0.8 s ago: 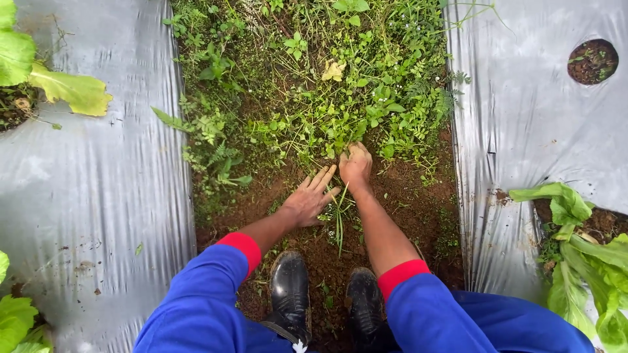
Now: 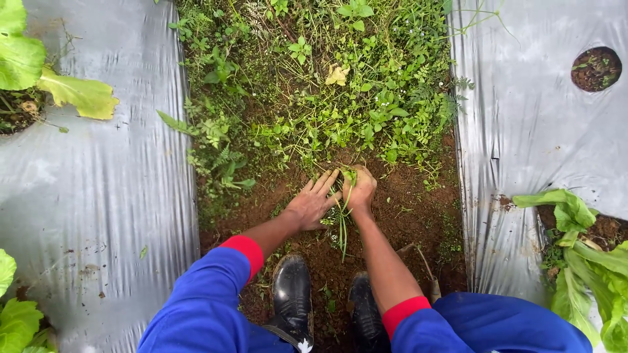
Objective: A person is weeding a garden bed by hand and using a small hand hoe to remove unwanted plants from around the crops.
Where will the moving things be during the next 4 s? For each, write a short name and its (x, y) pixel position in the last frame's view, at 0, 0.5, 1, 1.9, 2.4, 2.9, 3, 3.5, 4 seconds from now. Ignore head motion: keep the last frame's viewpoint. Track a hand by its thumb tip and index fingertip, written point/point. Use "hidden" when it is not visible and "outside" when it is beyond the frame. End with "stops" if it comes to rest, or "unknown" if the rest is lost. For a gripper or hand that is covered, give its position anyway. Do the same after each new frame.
bunch of small green weeds: (348, 179) (340, 203) (345, 193) (336, 211) (344, 210) stops
left hand: (328, 228)/(342, 194) (327, 228)/(342, 194) (328, 227)/(344, 192) (323, 213)/(351, 187) (314, 209)/(345, 189) stops
right hand: (350, 175)/(352, 174) (343, 164)/(350, 152) (351, 176)/(354, 171) (345, 212)/(340, 195) (353, 163)/(357, 165) (362, 158)/(371, 152) (364, 164)/(366, 160) (398, 165)/(407, 159) (407, 176)/(432, 160)

